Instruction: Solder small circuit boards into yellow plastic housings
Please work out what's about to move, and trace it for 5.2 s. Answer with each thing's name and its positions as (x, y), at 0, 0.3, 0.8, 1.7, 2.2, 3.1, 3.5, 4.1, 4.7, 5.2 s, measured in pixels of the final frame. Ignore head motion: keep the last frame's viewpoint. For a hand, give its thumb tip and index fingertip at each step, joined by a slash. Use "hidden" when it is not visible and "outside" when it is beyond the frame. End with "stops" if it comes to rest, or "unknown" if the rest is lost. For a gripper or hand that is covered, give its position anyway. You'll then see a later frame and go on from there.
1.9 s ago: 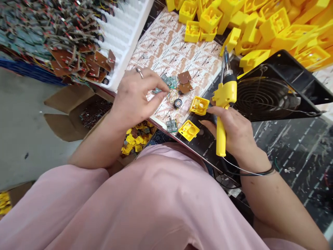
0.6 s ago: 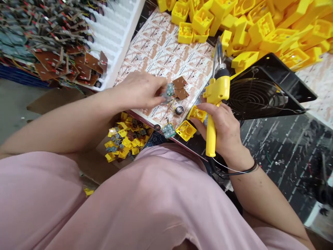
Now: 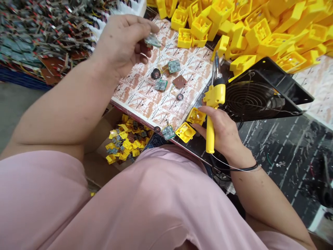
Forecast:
yellow soldering gun: (213, 102) (213, 103) (215, 102) (222, 131) (227, 150) (239, 149) (241, 147) (244, 144) (229, 141) (238, 144)
small wired circuit board: (180, 82) (180, 82) (181, 81) (177, 115) hidden hidden (175, 113) (183, 111) hidden hidden
small wired circuit board: (152, 41) (150, 38) (138, 76) stops
small wired circuit board: (161, 85) (155, 60) (151, 55) stops
small wired circuit board: (174, 67) (167, 58) (164, 56) stops
left hand: (149, 28)/(155, 28) (160, 15)/(152, 18) (177, 84)/(179, 86) (183, 109)/(183, 111) (182, 111)/(181, 113) (184, 110)/(183, 110) (170, 113)/(172, 116) (188, 103)/(187, 104) (188, 106)/(185, 107) (188, 105)/(185, 107)

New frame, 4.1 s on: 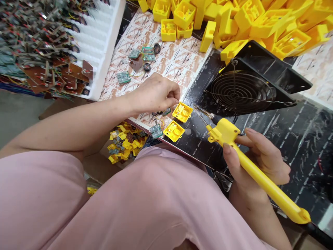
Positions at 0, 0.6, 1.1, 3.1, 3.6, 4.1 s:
yellow soldering gun: (232, 142) (215, 139) (225, 142) (248, 151) (249, 149) hidden
yellow plastic housing: (168, 30) (168, 30) (168, 30) (168, 30) (166, 73) (164, 114)
yellow plastic housing: (184, 15) (184, 15) (184, 15) (184, 15) (190, 52) (181, 89)
left hand: (175, 101)/(175, 102) (176, 104)/(175, 105) (176, 103)/(175, 105) (168, 80)/(169, 69) (189, 67)/(190, 43) (180, 104)/(189, 82)
right hand: (221, 143)/(249, 131) (203, 143)/(214, 144) (218, 147)/(220, 153) (240, 150)/(264, 146) (239, 147)/(263, 142) unknown

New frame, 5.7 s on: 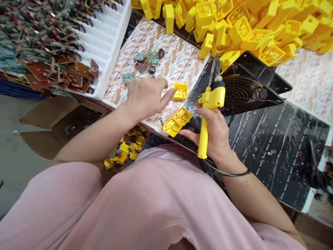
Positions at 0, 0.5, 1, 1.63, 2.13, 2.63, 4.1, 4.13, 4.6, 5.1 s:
yellow soldering gun: (210, 106) (210, 115) (231, 123) (227, 123) (210, 116) (220, 124) (216, 159) (216, 160) (211, 160) hidden
yellow plastic housing: (172, 126) (172, 126) (172, 126) (172, 126) (176, 131) (181, 130) stops
yellow plastic housing: (180, 92) (188, 103) stops
yellow plastic housing: (206, 46) (206, 46) (206, 48) (192, 85) (192, 89) stops
left hand: (173, 96)/(164, 95) (184, 92)/(188, 91) (197, 60)/(199, 57) (189, 83)/(193, 80) (173, 138)/(175, 126) (138, 79)/(138, 80) (169, 128)/(167, 130) stops
right hand: (177, 131)/(190, 113) (180, 136)/(191, 121) (200, 132)/(211, 123) (199, 134)/(207, 126) (188, 133)/(194, 120) (200, 133)/(204, 126) unknown

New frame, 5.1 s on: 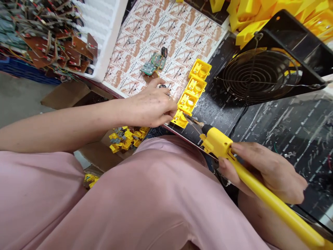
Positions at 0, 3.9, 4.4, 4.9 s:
small wired circuit board: (148, 68) (162, 73) (159, 68) hidden
left hand: (169, 114)/(166, 118) (171, 53)/(164, 61) (181, 39)/(162, 54) (180, 92)/(180, 94)

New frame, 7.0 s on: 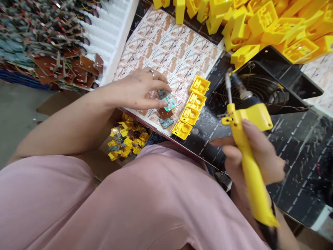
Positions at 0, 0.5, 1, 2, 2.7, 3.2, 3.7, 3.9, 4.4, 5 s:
yellow soldering gun: (246, 132) (195, 116) (220, 102) (225, 104) (223, 103) (220, 108) (220, 106) (220, 104) (217, 102) (189, 119)
yellow plastic housing: (190, 115) (190, 115) (190, 115) (190, 115) (190, 115) (190, 115) (190, 115) (190, 115) (190, 115) (178, 114)
small wired circuit board: (165, 113) (173, 113) (185, 112) (187, 116) (185, 116) (184, 116) (184, 115) (184, 115) (183, 111) hidden
left hand: (164, 101)/(167, 93) (170, 124)/(175, 124) (163, 113)/(167, 111) (162, 110)/(167, 109) (167, 96)/(171, 97) (174, 89)/(175, 92) (167, 107)/(164, 111) (165, 107)/(166, 108) (167, 102)/(168, 103) (172, 116)/(167, 114)
right hand: (218, 142)/(243, 120) (175, 136)/(176, 125) (190, 122)/(197, 107) (194, 122)/(200, 108) (192, 122)/(200, 108) (192, 123)/(194, 112) (191, 121)/(197, 108) (191, 120)/(196, 108) (191, 117)/(193, 105) (178, 135)/(171, 131)

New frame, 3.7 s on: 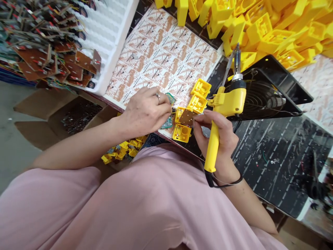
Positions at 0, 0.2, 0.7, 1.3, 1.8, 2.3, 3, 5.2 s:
yellow soldering gun: (225, 109) (225, 107) (222, 105) (193, 122) (194, 100) (210, 103) (206, 103) (243, 155)
yellow plastic housing: (180, 115) (180, 115) (180, 115) (178, 117) (181, 117) (192, 119) stops
left hand: (170, 109)/(166, 112) (168, 109)/(168, 109) (170, 104)/(170, 104) (175, 117)/(168, 115) (173, 113)/(171, 107) (183, 108)/(182, 110) (179, 108)/(176, 107) (183, 117)/(179, 119)
right hand: (194, 123)/(203, 111) (194, 122)/(202, 110) (195, 119)/(200, 108) (181, 137)/(176, 133) (179, 122)/(176, 109) (190, 124)/(192, 109) (188, 123)/(190, 108) (231, 157)/(265, 144)

